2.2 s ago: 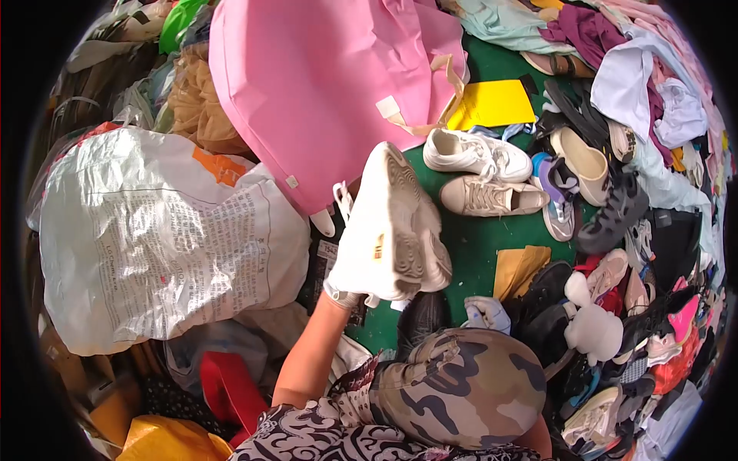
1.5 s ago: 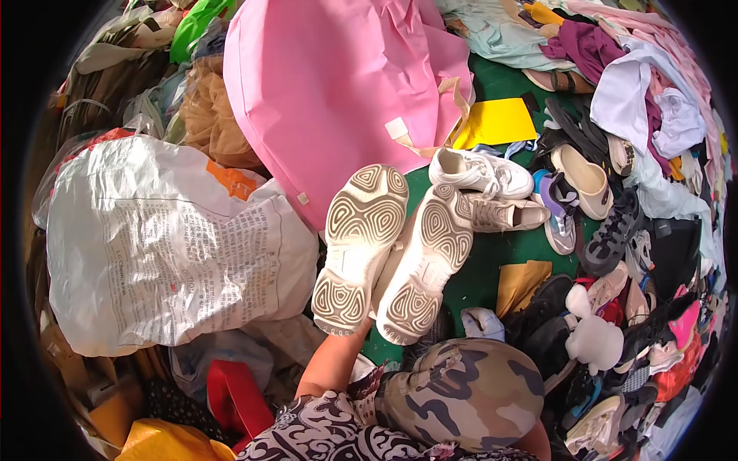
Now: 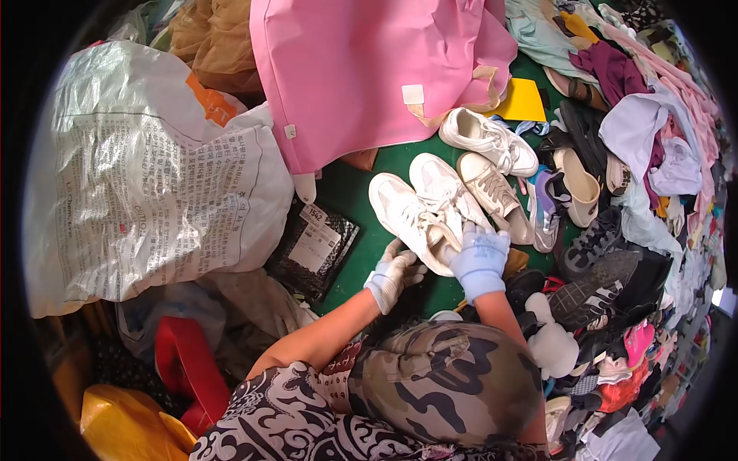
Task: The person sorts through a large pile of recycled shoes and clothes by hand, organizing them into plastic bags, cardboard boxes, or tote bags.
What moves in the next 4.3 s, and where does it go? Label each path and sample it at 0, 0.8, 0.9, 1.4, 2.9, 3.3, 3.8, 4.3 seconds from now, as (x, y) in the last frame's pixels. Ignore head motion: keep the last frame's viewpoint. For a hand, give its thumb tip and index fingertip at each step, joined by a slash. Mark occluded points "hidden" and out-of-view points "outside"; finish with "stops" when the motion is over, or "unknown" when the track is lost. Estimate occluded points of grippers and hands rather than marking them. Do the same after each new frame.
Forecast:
white chunky Fila sneaker: (409, 221) (447, 210) (424, 210) (352, 244) (294, 257) stops
white chunky Fila sneaker: (451, 198) (478, 205) (462, 193) (403, 227) (323, 299) stops
white low-top sneaker: (489, 141) (489, 141) (489, 141) (489, 141) (444, 198) (437, 224) (414, 231) (419, 230)
beige canvas sneaker: (496, 197) (496, 197) (496, 197) (496, 197) (512, 213) (493, 209) (463, 220) (462, 228)
left hand: (412, 250)/(405, 239) (363, 213)/(366, 210) (355, 201)/(357, 196) (409, 177)/(395, 157) (433, 244)/(426, 230) (479, 272)/(457, 250) (466, 275)/(443, 250) (457, 264)/(449, 252)
right hand: (444, 248)/(468, 227) (474, 243)/(470, 226) (453, 250)/(450, 239) (462, 243)/(456, 229) (513, 239)/(511, 241) (494, 240)/(506, 229) (474, 260)/(484, 249) (479, 255)/(482, 246)

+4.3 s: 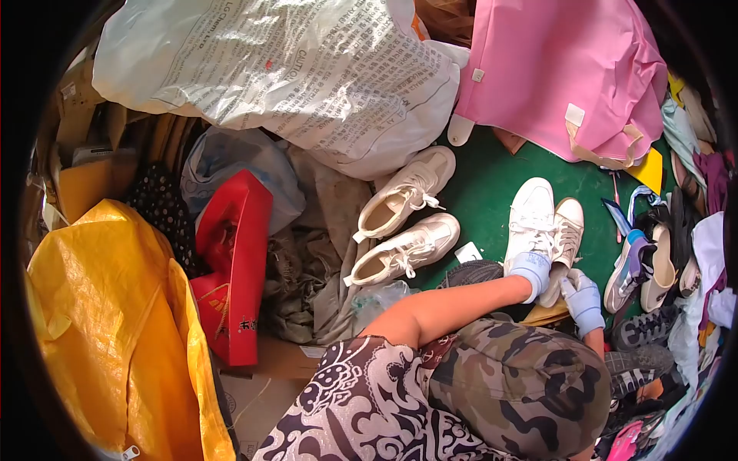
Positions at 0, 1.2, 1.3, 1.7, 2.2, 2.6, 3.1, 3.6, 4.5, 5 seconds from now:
white low-top sneaker: (529, 228) (542, 212) (535, 202) (515, 186) (538, 179) (558, 184) (565, 193) (558, 192) stops
beige canvas sneaker: (563, 247) (561, 255) (557, 248) (545, 217) (558, 230) (556, 229) stops
purple and blue child's sneaker: (627, 271) (621, 246) (632, 241) (626, 244) (612, 235) stops
black sneaker with white stripes: (637, 369) (637, 369) (637, 369) (637, 369) (637, 369) (635, 377) (649, 398) stops
black sandal with yellow tag: hidden hidden hidden hidden hidden (553, 369) (553, 369) (607, 368) (660, 260) (631, 255)
glossy black shoe with cream sole: hidden hidden hidden hidden hidden hidden (575, 425) (575, 425) (575, 425) (550, 397)
left hand: (545, 276)/(542, 263) (538, 263)/(531, 257) (535, 259)/(524, 253) (531, 240)/(517, 236) (532, 243)/(526, 237) (545, 234)/(537, 225) (555, 231)/(552, 221) (548, 251)/(549, 248) (631, 240)/(633, 231) (594, 246)/(595, 229)
right hand: (567, 278)/(571, 273) (618, 263)/(628, 256) (628, 260)/(634, 254) (625, 258)/(629, 254) (607, 263)/(608, 255) (637, 364)/(643, 357) (594, 384)/(617, 357) (635, 361)/(644, 361) (662, 336)/(661, 329) (533, 393)/(528, 407)

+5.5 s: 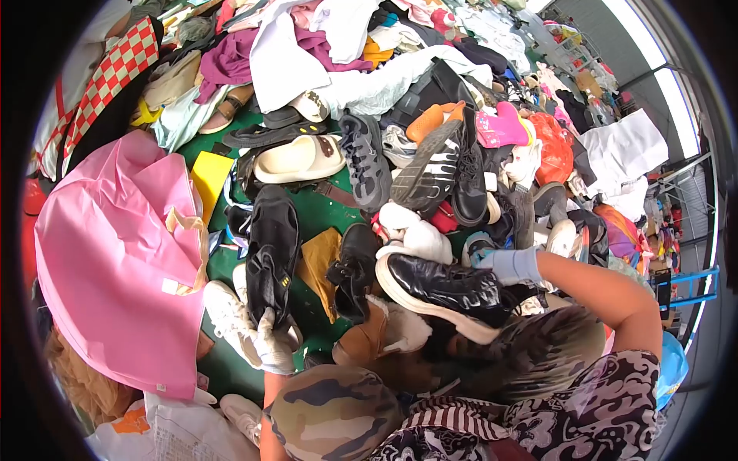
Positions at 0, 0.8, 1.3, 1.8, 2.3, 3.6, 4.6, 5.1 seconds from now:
white chunky Fila sneaker: (299, 420) (299, 420) (299, 420) (299, 420) (299, 420) (299, 420) (267, 448) (263, 430)
black sandal with yellow tag: (272, 254) (333, 266) (332, 297) (321, 315) stops
glossy black shoe with cream sole: (444, 294) (347, 208) (294, 247) (334, 271) stops
black sandal with yellow tag: (272, 134) (272, 134) (272, 134) (256, 132) (252, 149) (290, 291) stops
left hand: (269, 313)/(255, 301) (332, 302)/(310, 296) (332, 323)/(305, 320) (339, 376)/(336, 370) (329, 399)/(327, 390) (324, 429)/(295, 429) (267, 447)/(265, 436) (269, 435)/(250, 427)
right hand: (485, 284)/(474, 283) (378, 216)/(376, 205) (343, 236)/(327, 230) (292, 131)/(265, 107) (283, 153)/(259, 132) (317, 279)/(305, 287) (312, 281)/(300, 291) unknown

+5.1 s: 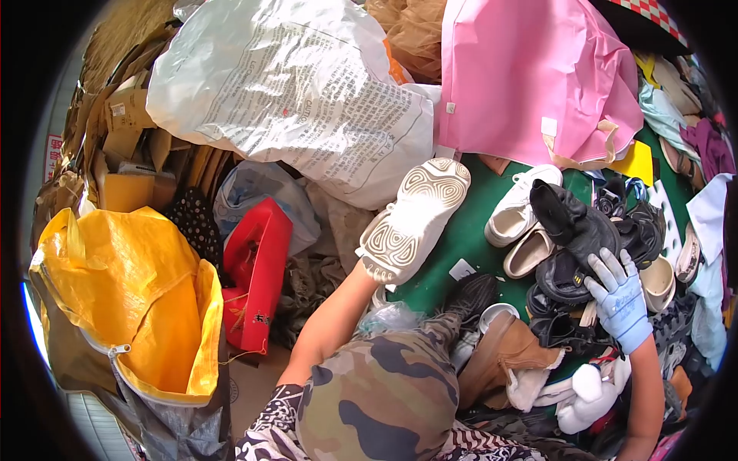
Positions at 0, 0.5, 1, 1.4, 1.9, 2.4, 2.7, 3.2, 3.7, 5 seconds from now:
white chunky Fila sneaker: (415, 221) (417, 224) (433, 243) (418, 255) (431, 247) (431, 249) (429, 262) (441, 241) (451, 228) (451, 228)
black sandal with yellow tag: (586, 265) (586, 266) (588, 266) (593, 266) (602, 268) stops
left hand: (418, 230)/(426, 208) (423, 221)/(435, 215) (453, 246)/(465, 250) (431, 244)/(441, 239) (409, 240)/(403, 226) (393, 270)/(385, 254) (398, 279)/(384, 271) (417, 258)/(400, 262) (426, 242)/(401, 247) (394, 216)/(396, 222)

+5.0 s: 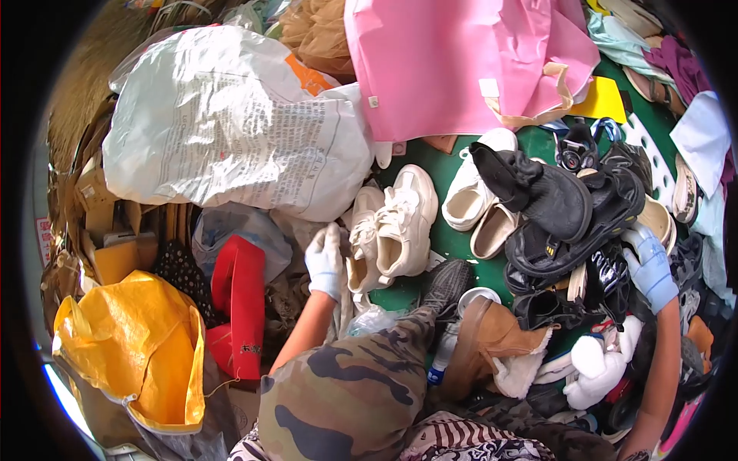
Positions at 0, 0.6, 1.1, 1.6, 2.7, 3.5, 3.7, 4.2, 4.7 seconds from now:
white chunky Fila sneaker: (364, 236) (364, 236) (334, 228) (326, 219) (361, 205) (361, 241) stops
white chunky Fila sneaker: (406, 221) (406, 221) (406, 221) (406, 221) (406, 216) (408, 210) (413, 211) (493, 282) (493, 282)
black ankle boot: (534, 191) (534, 191) (534, 191) (534, 191) (534, 191) (534, 191) (534, 191) (551, 210) (585, 175)
left hand: (339, 228)/(344, 232) (327, 240)/(347, 247) (343, 218)/(350, 212) (335, 252)/(358, 246) (381, 222)/(383, 203) (394, 211)/(406, 198) (402, 208)/(412, 194) (575, 250)/(611, 208) (608, 243)/(628, 222)
right hand: (630, 253)/(628, 234) (630, 256)/(626, 240) (633, 263)/(626, 246) (631, 297)/(632, 270) (630, 308)/(633, 285) (620, 354)/(623, 338) (624, 356)/(626, 340) (641, 374)/(675, 363) (613, 428)/(629, 425)

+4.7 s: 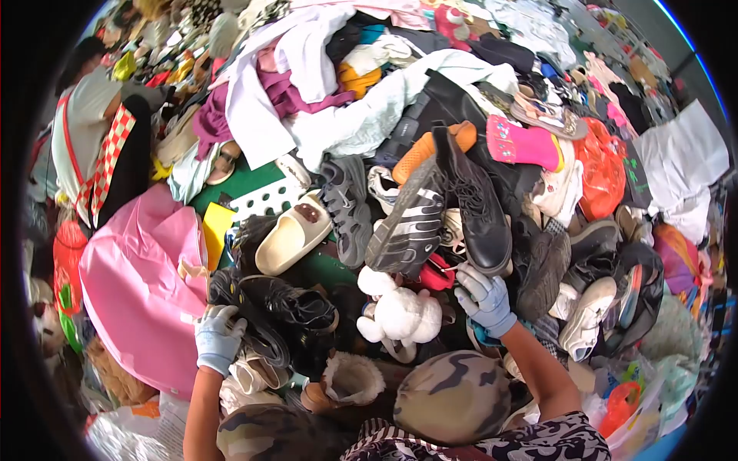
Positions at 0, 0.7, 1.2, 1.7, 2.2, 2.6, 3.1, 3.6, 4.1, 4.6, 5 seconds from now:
black sneaker with white stripes: (408, 219) (378, 239) (325, 248) (325, 248) (325, 248) (325, 248) (325, 248) (325, 248) hidden hidden hidden
black leather lace-up shoe: (474, 205) (472, 191) (395, 272) stops
dark gray Nike sneaker: hidden hidden hidden (539, 264) (528, 242) (551, 283) (559, 270) (590, 270) (315, 242) (310, 242) (310, 247)
cream heeled sandal: (453, 230) (453, 230) (453, 230) (453, 230) (453, 230) (453, 230) (453, 230) (453, 230) (453, 230) (453, 230) (525, 235)
black sneaker with cream sole: hidden hidden (486, 240) (486, 240) (486, 240) (486, 240) (486, 240) (486, 240) (486, 240) (493, 237) (510, 272)
left hand: (247, 325)/(238, 304) (369, 265)/(365, 230) (277, 296)/(280, 285) (280, 291)/(281, 284) (286, 296)/(283, 288) (283, 286)/(282, 278) (283, 288)/(283, 284) (269, 253)/(272, 248) (277, 239)/(304, 227) (277, 243)/(297, 223) (284, 248)/(302, 236)
right hand: (460, 293)/(460, 275) (487, 243)/(512, 210) (493, 285)/(501, 254) (600, 261)/(603, 248) (525, 280)/(534, 252) (567, 309)/(578, 282) (572, 308)/(588, 285) (588, 308)/(602, 292) (447, 280)/(464, 242) (493, 249)/(511, 237) (527, 284)/(510, 277)

